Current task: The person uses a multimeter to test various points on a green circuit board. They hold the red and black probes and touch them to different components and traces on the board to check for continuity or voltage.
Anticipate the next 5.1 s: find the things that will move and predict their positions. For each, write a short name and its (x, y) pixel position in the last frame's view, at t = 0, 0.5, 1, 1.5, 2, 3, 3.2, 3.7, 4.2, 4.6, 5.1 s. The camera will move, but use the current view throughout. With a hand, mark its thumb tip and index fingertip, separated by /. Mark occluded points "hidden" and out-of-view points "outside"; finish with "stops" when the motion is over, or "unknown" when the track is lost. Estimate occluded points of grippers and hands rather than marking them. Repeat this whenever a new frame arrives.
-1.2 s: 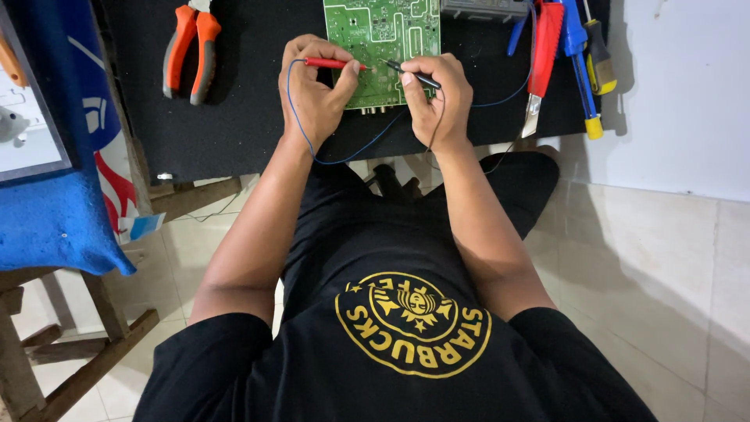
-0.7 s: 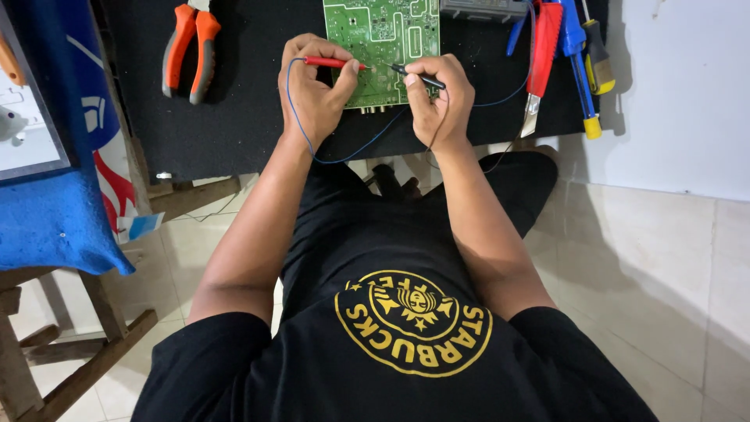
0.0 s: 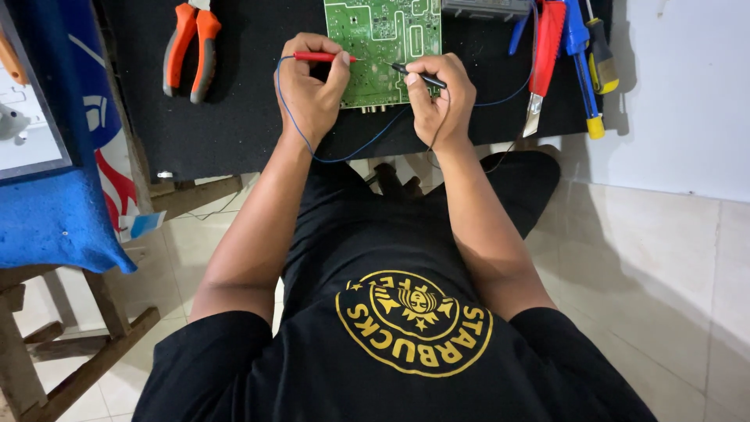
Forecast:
black multimeter probe: (418, 76) (418, 75) (418, 75) (417, 76) (417, 75) (425, 67) (429, 65) (427, 67) (427, 68) (424, 69) (417, 68)
left hand: (342, 54)/(337, 56) (342, 50)/(337, 50) (339, 45)/(335, 46) (336, 42)/(335, 39) (331, 41)/(335, 29) stops
right hand: (412, 73)/(407, 71) (412, 73)/(409, 71) (411, 74)/(408, 72) (411, 74)/(407, 71) (411, 74)/(407, 71) (420, 67)/(418, 60) (424, 65)/(421, 58) (421, 66)/(418, 60) (421, 67)/(419, 60) (419, 68)/(416, 61) (410, 68)/(407, 62)

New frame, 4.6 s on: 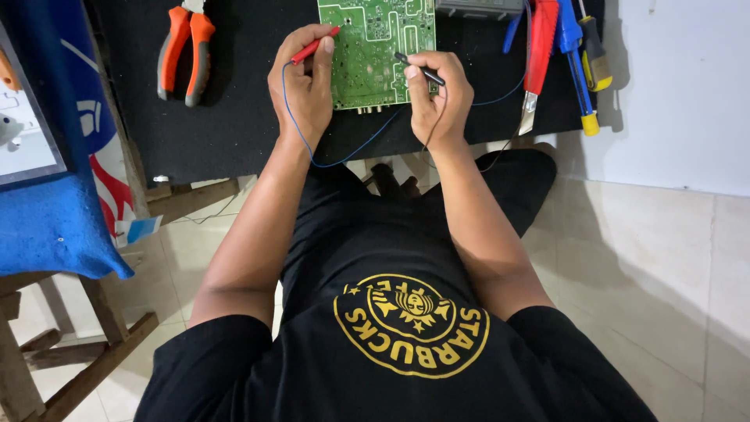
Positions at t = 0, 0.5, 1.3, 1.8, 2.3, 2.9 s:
red multimeter probe: (315, 46) (315, 44) (298, 44) (300, 43) stops
left hand: (326, 41)/(333, 32) (325, 41)/(333, 30) (311, 36)/(315, 30) (312, 35)/(311, 16) (319, 39)/(316, 17) (314, 34)/(320, 22)

